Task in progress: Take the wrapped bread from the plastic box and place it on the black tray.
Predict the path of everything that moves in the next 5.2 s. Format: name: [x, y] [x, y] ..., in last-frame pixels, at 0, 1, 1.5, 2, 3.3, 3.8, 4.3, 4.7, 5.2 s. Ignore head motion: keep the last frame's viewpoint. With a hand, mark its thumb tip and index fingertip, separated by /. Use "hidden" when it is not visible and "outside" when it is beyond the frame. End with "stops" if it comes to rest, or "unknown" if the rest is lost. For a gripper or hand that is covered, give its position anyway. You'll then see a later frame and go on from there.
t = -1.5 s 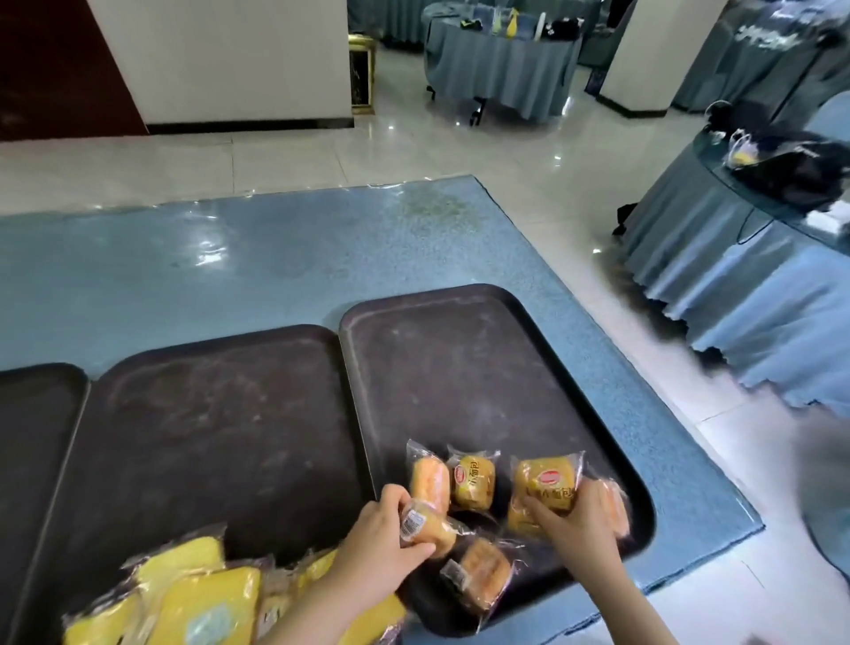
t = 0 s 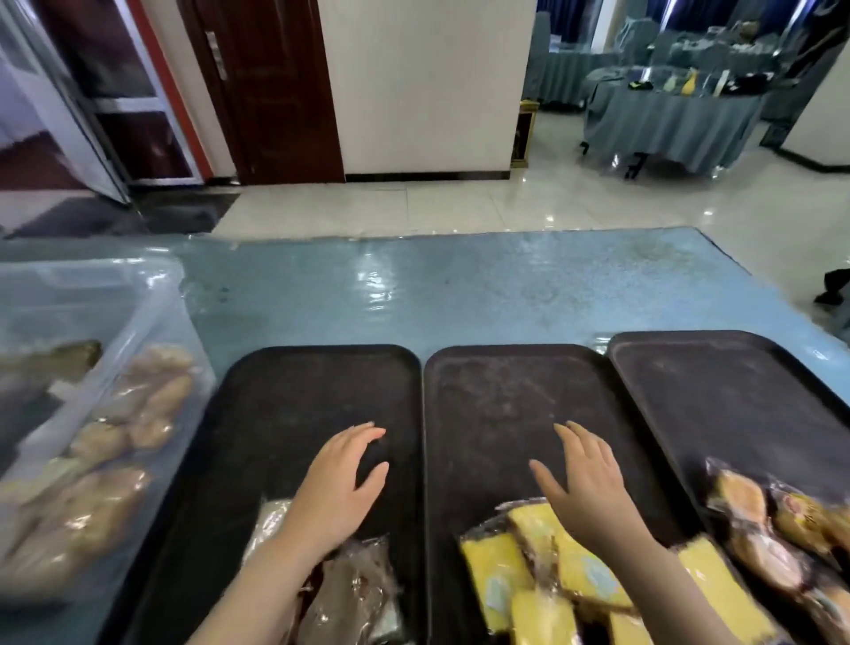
wrapped small buns with yellow labels: hidden hidden outside [84, 440] [67, 441] [5, 408] [95, 505] [76, 526] [4, 419]
pair of wrapped small buns: hidden [29, 474] [29, 474] [29, 474] [22, 458] [51, 377] [34, 338] [18, 328] outside
left hand: [385, 460]/[385, 424] [152, 386]/[165, 347] outside/[2, 341] [53, 441]/[88, 421] [44, 438]/[62, 425] outside/[2, 391] [67, 491]/[112, 472] [45, 505]/[111, 467] outside/[27, 377]
right hand: [533, 456]/[557, 417] [267, 395]/[291, 357] outside/[21, 328] [46, 454]/[90, 438] [63, 438]/[87, 437] [93, 356]/[115, 334] [84, 321]/[115, 295] [73, 318]/[101, 297] [26, 281]/[60, 262]

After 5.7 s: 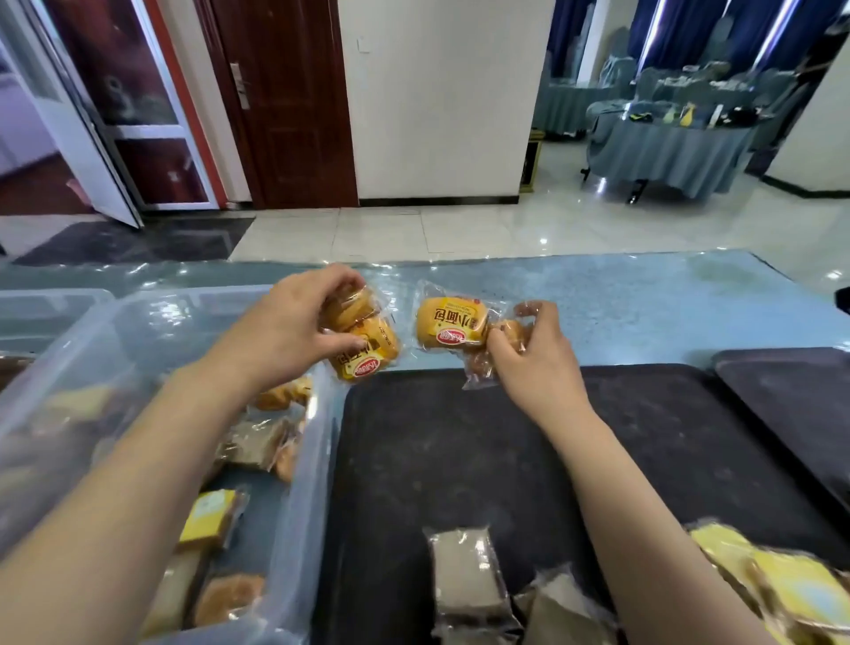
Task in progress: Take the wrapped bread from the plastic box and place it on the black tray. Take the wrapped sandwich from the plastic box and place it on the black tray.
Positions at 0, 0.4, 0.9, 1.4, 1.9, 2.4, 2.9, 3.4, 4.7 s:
wrapped small buns with yellow labels: [359, 332] [530, 413] [644, 472] outside outside outside outside outside hidden
pair of wrapped small buns: [465, 327] [664, 400] [788, 459] outside outside outside outside hidden hidden
left hand: [364, 349]/[364, 289] [547, 427]/[540, 377] [666, 472]/[649, 434] outside outside outside outside [635, 519]/[605, 487] [180, 430]/[189, 406]
right hand: [497, 327]/[514, 308] [678, 402]/[691, 386] [794, 464]/[798, 455] outside outside outside outside [783, 482]/[780, 437] [291, 414]/[306, 368]

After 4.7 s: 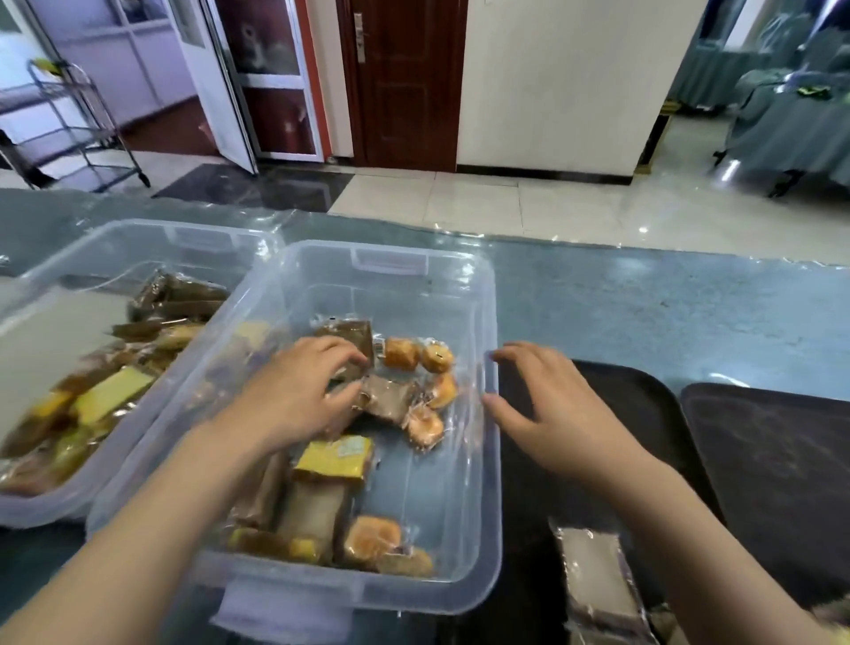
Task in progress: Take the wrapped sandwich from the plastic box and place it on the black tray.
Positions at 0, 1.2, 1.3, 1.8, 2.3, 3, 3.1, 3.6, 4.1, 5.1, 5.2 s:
wrapped brown sandwiches: [263, 489] [253, 495] [257, 482] [301, 397] [334, 414] [328, 428] [328, 429] [335, 411] [328, 373] [728, 474] [760, 513]
wrapped brown sandwiches: [313, 512] [302, 512] [306, 509] [399, 393] [384, 386] [377, 383] [380, 380] [389, 369] [395, 322] [833, 529] outside
left hand: [362, 383]/[364, 361] [276, 443]/[294, 425] [272, 436]/[292, 425] [307, 366]/[319, 359] [346, 382]/[353, 375] [340, 405]/[345, 394] [339, 406]/[340, 396] [348, 390]/[350, 376] [340, 343]/[327, 329] [631, 375]/[624, 366] [658, 418]/[651, 416]
right hand: [480, 391]/[488, 346] [316, 514]/[328, 499] [327, 508]/[340, 497] [421, 380]/[424, 377] [385, 391]/[405, 370] [385, 396]/[403, 386] [389, 391]/[404, 381] [403, 375]/[409, 374] [408, 332]/[427, 324] outside/[830, 497] outside

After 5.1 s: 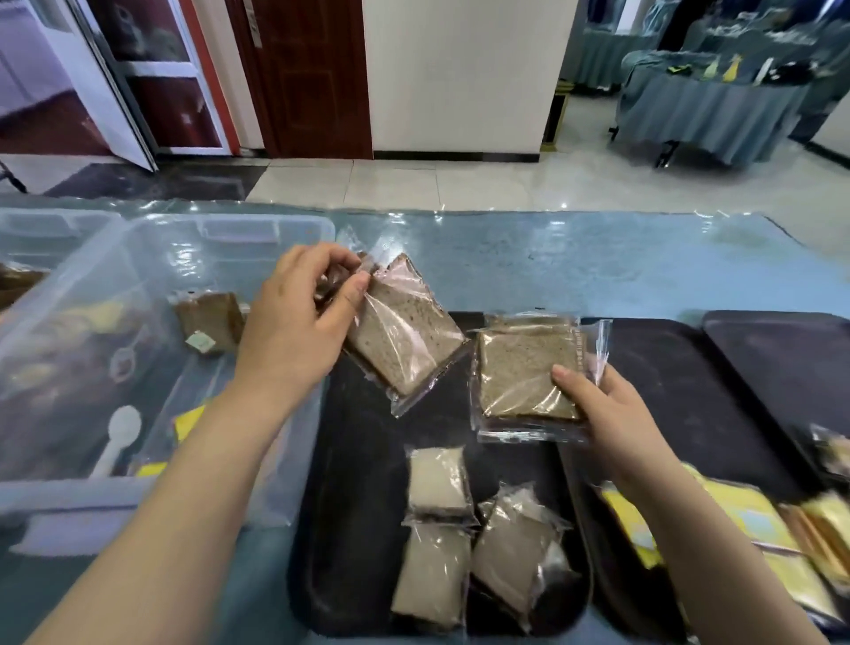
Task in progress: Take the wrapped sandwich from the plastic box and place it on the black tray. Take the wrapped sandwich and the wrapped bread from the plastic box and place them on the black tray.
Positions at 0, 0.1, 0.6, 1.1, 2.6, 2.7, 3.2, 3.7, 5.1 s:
wrapped brown sandwiches: [401, 328] [435, 359] [409, 507] [385, 512] stops
wrapped brown sandwiches: [531, 376] [558, 396] [539, 474] [495, 482] [496, 467] stops
wrapped dark brown sandwich with sticker: [209, 322] [209, 322] [209, 322] [209, 322] [209, 322] [211, 321] [221, 319] [233, 321] [219, 320]
wrapped yellow bread slices: [190, 422] [190, 422] [190, 422] [190, 422] [190, 422] [190, 422] [190, 422] [200, 410] [153, 473]
left hand: [360, 274]/[357, 268] [394, 309]/[392, 309] [367, 478]/[376, 489] [355, 513]/[331, 489] [258, 286]/[265, 248] [211, 270]/[217, 237] [198, 316]/[201, 290] [207, 310]/[208, 288] [203, 306]/[220, 287]
right hand: [554, 369]/[546, 359] [585, 392]/[573, 386] [568, 461]/[560, 481] [513, 469]/[546, 429] [287, 292]/[302, 261] [237, 280]/[261, 252] [230, 305]/[243, 288] [230, 391]/[225, 375] [157, 471]/[178, 456]

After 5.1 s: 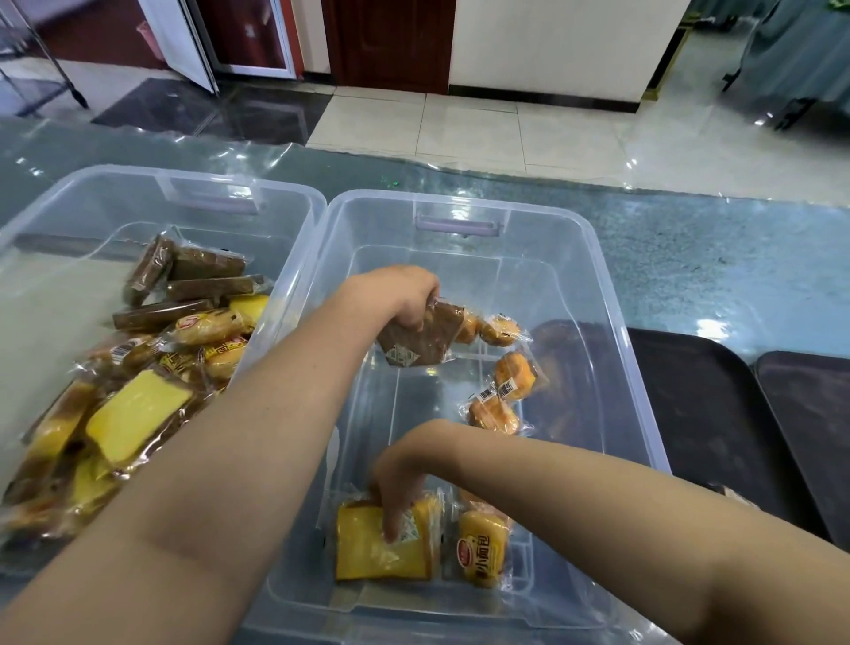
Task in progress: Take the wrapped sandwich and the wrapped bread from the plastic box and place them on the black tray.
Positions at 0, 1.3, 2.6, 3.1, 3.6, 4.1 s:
wrapped dark brown sandwich with sticker: [421, 334] [719, 260] [743, 532] [747, 540] stops
wrapped yellow bread slices: [388, 536] outside outside outside outside outside
left hand: [420, 323]/[432, 296] [787, 311]/[841, 243] outside/[836, 569] outside outside outside
right hand: [391, 534]/[390, 501] outside outside outside outside outside

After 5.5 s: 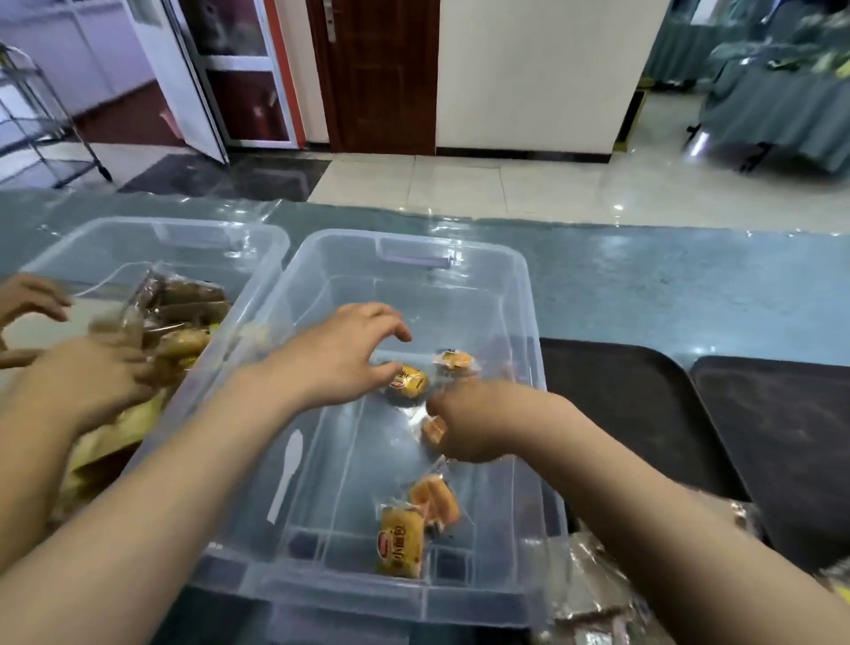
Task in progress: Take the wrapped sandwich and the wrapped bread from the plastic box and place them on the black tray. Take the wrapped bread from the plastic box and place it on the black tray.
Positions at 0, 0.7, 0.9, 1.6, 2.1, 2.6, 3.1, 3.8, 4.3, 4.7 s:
wrapped golden buns: [430, 372] [438, 368] [446, 368] [446, 362] [437, 283] [649, 353] [797, 414] outside outside outside
wrapped buns with red logo: [414, 525] [401, 540] [404, 543] [422, 509] [450, 445] [836, 517] outside outside outside outside
left hand: [403, 363]/[409, 336] [416, 389]/[433, 346] [423, 390]/[451, 335] [432, 380]/[451, 355] [434, 318]/[443, 267] [663, 415]/[682, 336] [817, 456]/[840, 394] outside outside outside
right hand: [442, 433]/[435, 416] [399, 532]/[404, 466] [402, 534]/[407, 477] [410, 493]/[416, 460] [466, 463]/[464, 407] outside outside outside outside outside

